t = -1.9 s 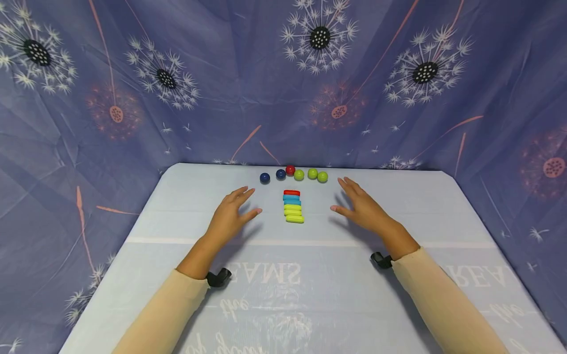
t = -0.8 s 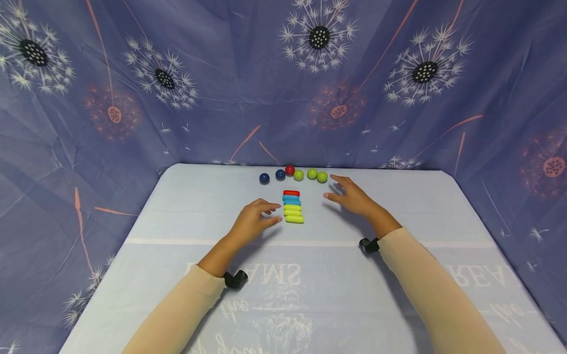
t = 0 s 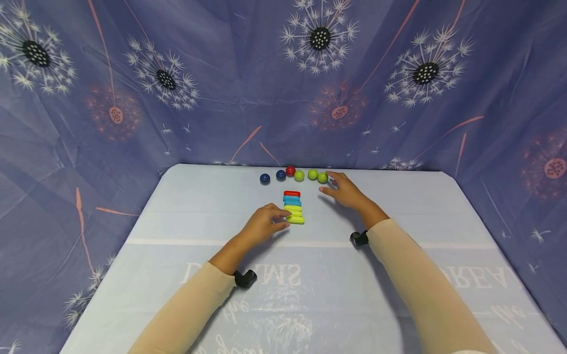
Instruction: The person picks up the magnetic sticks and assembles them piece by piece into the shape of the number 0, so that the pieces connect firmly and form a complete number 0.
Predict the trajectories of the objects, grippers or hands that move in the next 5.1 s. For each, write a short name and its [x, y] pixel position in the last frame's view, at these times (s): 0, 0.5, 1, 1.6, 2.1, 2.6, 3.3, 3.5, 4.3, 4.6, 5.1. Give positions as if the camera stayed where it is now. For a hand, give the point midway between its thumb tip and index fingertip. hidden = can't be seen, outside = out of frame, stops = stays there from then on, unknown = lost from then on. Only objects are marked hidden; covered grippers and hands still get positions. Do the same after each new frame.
lime green magnetic ball: [322, 178] [322, 178] [322, 177] [325, 185] [325, 192] [324, 200] [319, 213] [316, 216] [310, 222] stops
right hand: [324, 180] [323, 177] [322, 178] [325, 184] [325, 191] [325, 201] [319, 214] [316, 215] [310, 223] stops

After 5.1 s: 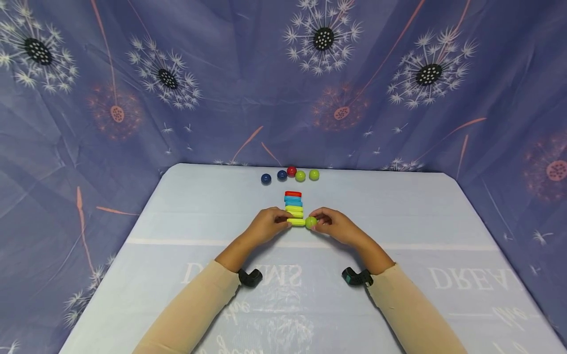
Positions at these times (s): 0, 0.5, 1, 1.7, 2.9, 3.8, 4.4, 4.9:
left hand: [292, 223] [290, 220] [285, 206] [273, 184] [266, 177] [269, 179] [269, 184] [270, 189]

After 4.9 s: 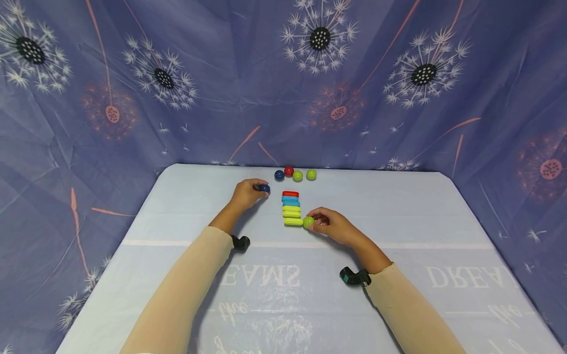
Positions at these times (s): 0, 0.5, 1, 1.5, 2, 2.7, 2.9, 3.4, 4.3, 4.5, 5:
dark blue magnetic ball: [265, 190] [266, 197] [268, 203] [268, 209] [272, 216] [276, 220] stops
left hand: [267, 190] [269, 197] [270, 204] [271, 211] [273, 218] [279, 222] [279, 222] [280, 223] [282, 212] [285, 212] [288, 213]

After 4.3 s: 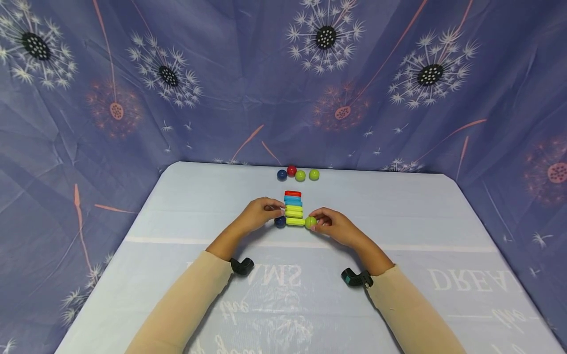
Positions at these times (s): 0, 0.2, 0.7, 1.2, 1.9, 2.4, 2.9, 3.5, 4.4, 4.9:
yellow magnetic stick: [294, 214] [294, 214] [294, 214] [296, 214] [294, 213] [290, 209] [284, 205] [276, 202] [269, 213] [271, 223]
left hand: [285, 211] [287, 211] [291, 212] [295, 214] [293, 214] [289, 210] [284, 206] [277, 203] [270, 212] [272, 220]

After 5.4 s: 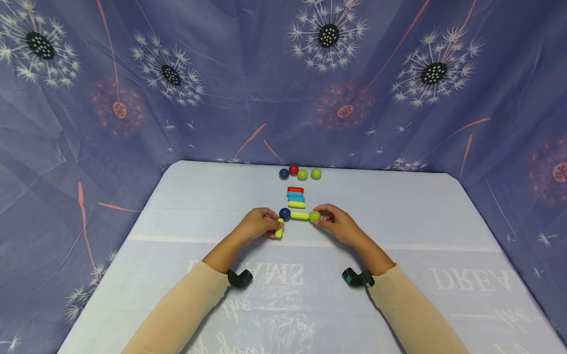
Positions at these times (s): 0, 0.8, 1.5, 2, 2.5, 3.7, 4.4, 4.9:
left hand: [281, 224] [286, 216] stops
right hand: [315, 218] [315, 218] [315, 217] [315, 216] [317, 210] [321, 183] [316, 175] [316, 174]

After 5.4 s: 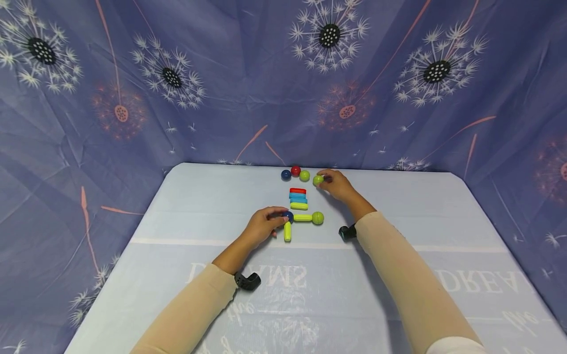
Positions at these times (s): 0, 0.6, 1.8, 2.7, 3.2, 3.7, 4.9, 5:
lime green magnetic ball: [318, 180] [319, 179] [317, 185] [301, 219] [291, 238] [288, 245] stops
right hand: [319, 180] [319, 179] [316, 184] [301, 221] [292, 240] [287, 247] [291, 239] [294, 233]

